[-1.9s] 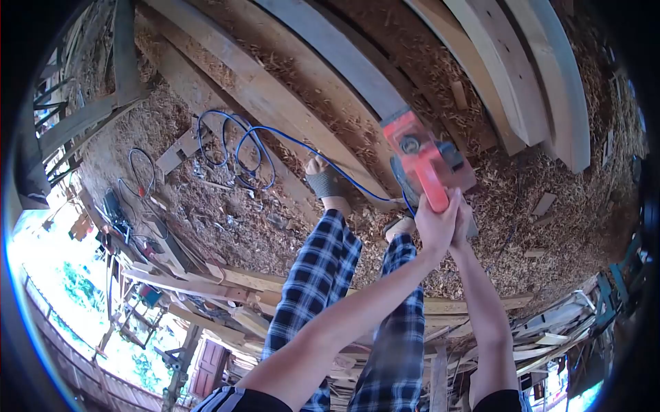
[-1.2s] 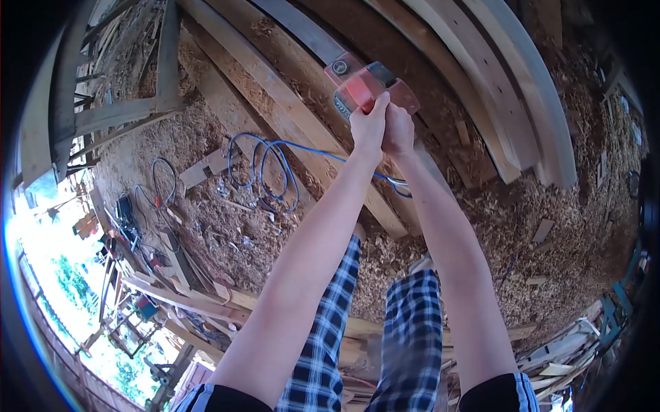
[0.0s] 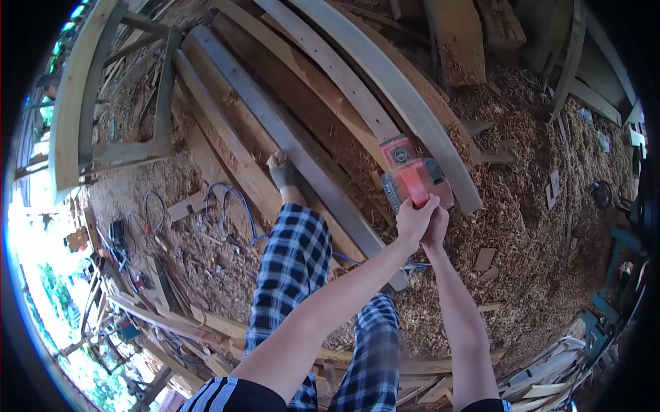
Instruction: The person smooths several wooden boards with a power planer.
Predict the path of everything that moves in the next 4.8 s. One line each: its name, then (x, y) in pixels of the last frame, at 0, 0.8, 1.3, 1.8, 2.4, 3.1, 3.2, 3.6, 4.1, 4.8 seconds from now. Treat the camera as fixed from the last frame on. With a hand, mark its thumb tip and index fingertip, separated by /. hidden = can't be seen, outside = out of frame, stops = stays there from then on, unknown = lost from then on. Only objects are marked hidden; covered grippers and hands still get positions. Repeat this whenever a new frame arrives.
red power planer: (412, 179) (286, 23) (273, 5) (311, 48) (402, 168) (290, 25) (277, 13) (272, 8) (287, 17) (407, 168)
left hand: (436, 198)/(428, 200) (298, 21)/(300, 28) outside (325, 44)/(329, 55) (429, 188)/(418, 193) (300, 16)/(304, 28) (285, 2)/(291, 15) outside (299, 9)/(303, 20) (430, 189)/(420, 192)
right hand: (423, 203)/(426, 199) (291, 31)/(296, 35) outside (314, 64)/(324, 61) (413, 193)/(417, 189) (293, 38)/(300, 38) (279, 22)/(287, 22) outside (290, 27)/(300, 20) (411, 191)/(416, 187)

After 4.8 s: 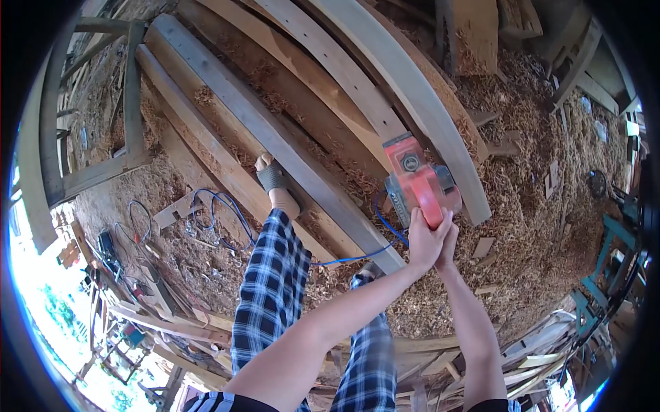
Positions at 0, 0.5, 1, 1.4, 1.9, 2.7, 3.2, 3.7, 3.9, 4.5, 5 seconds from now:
red power planer: (421, 183) (347, 78) outside outside (308, 50) (489, 238) (433, 95) outside outside outside (463, 166)
left hand: (447, 210)/(434, 210) (375, 88)/(366, 99) outside outside (327, 52)/(326, 67) (507, 271)/(495, 264) (472, 122)/(451, 124) outside outside outside (493, 198)/(475, 194)
right hand: (425, 209)/(430, 203) (360, 113)/(365, 114) outside outside (318, 77)/(326, 75) (485, 271)/(489, 269) (445, 128)/(451, 126) outside outside outside (471, 205)/(474, 197)

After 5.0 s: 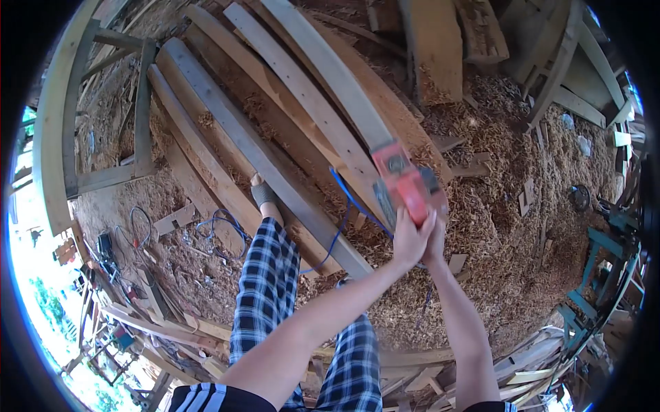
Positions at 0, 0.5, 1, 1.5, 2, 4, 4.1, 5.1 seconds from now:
red power planer: (406, 185) (391, 154) outside (275, 11) (346, 93) hidden (322, 54) (439, 279)
left hand: (431, 211)/(418, 208) (419, 175)/(407, 176) outside outside (372, 100)/(360, 112) unknown
right hand: (415, 218)/(418, 211) (400, 186)/(406, 181) (275, 11)/(284, 2) outside (364, 115)/(364, 116) unknown

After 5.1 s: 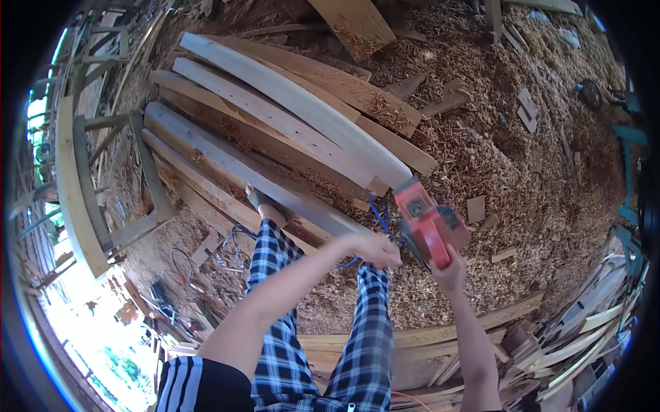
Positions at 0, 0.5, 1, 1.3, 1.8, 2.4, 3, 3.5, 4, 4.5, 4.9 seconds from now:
red power planer: (429, 227) (452, 262) (452, 254) (452, 252) (452, 235) (367, 154) (210, 69) (203, 59) (227, 75) (372, 163) (313, 116)
pale curved wooden board: (304, 103) (306, 108) (317, 88) (317, 99) (275, 87) stops
left hand: (398, 255)/(395, 253) (374, 142)/(334, 148) (379, 121)/(360, 113) (366, 126)/(366, 119) (398, 226)/(397, 218) (394, 170)/(389, 173) (212, 62)/(221, 66) (180, 39)/(188, 40) (228, 69)/(241, 72) (396, 184)/(389, 180) (331, 130)/(331, 130)
right hand: (431, 259)/(440, 250) (447, 283)/(456, 281) (452, 277)/(455, 273) (452, 276)/(455, 270) (449, 261)/(456, 256) (379, 184)/(382, 175) (221, 79)/(225, 73) (183, 45)/(190, 44) (237, 81)/(243, 77) (388, 191)/(391, 186) (323, 140)/(330, 134)

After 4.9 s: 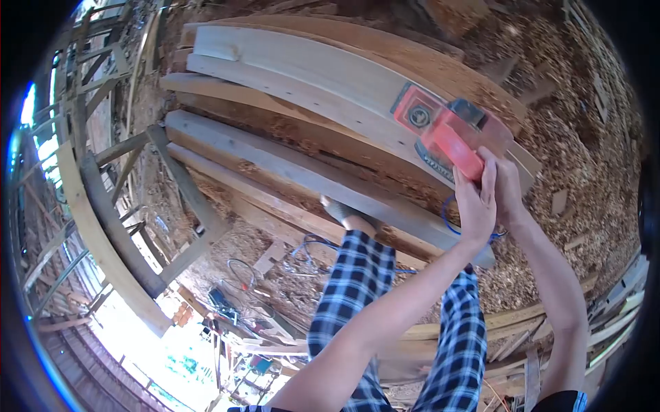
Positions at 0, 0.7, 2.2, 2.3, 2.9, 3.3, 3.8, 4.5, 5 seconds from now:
red power planer: (450, 132) (222, 35) (498, 176) (445, 133) (210, 45) (231, 52) (360, 103) (457, 152) (204, 56)
left hand: (487, 162)/(475, 153) (184, 33)/(195, 32) (530, 210)/(516, 199) (485, 158)/(475, 152) (193, 39)/(200, 34) (184, 36)/(203, 36) (395, 115)/(394, 113) (502, 191)/(490, 182) (195, 50)/(218, 48)
right hand: (471, 172)/(476, 161) (189, 45)/(194, 43) (512, 214)/(517, 205) (469, 168)/(474, 158) (207, 47)/(214, 40) (197, 39)/(205, 33) (391, 117)/(395, 118) (489, 186)/(492, 184) (212, 55)/(218, 50)

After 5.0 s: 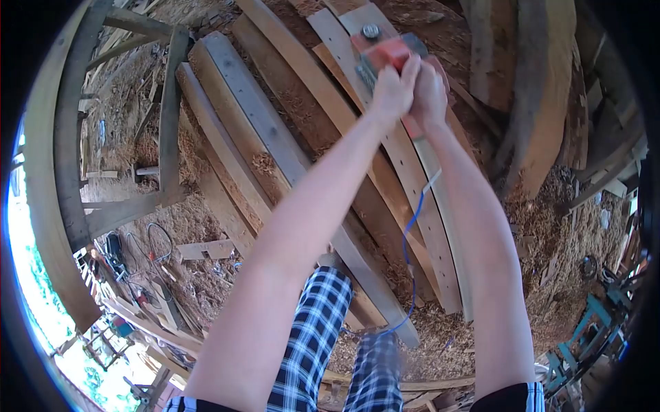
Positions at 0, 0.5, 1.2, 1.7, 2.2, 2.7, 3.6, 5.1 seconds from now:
red power planer: (394, 60) (396, 79) (475, 307) (475, 287) (399, 62) (404, 83) (480, 336) outside
blue power cord: (412, 288) (412, 288) (412, 288) (412, 288) (412, 288) (412, 288) (412, 288) (271, 331)
left hand: (416, 57)/(408, 69) (397, 19)/(402, 35) (483, 334)/(478, 326) (488, 320)/(482, 309) (428, 63)/(423, 75) (412, 24)/(419, 44) (477, 361)/(472, 351) (248, 346)/(259, 352)
right hand: (403, 70)/(406, 70) (394, 39)/(398, 43) (476, 327)/(476, 327) (483, 309)/(479, 311) (415, 73)/(418, 74) (407, 38)/(412, 41) (473, 353)/(476, 349) outside

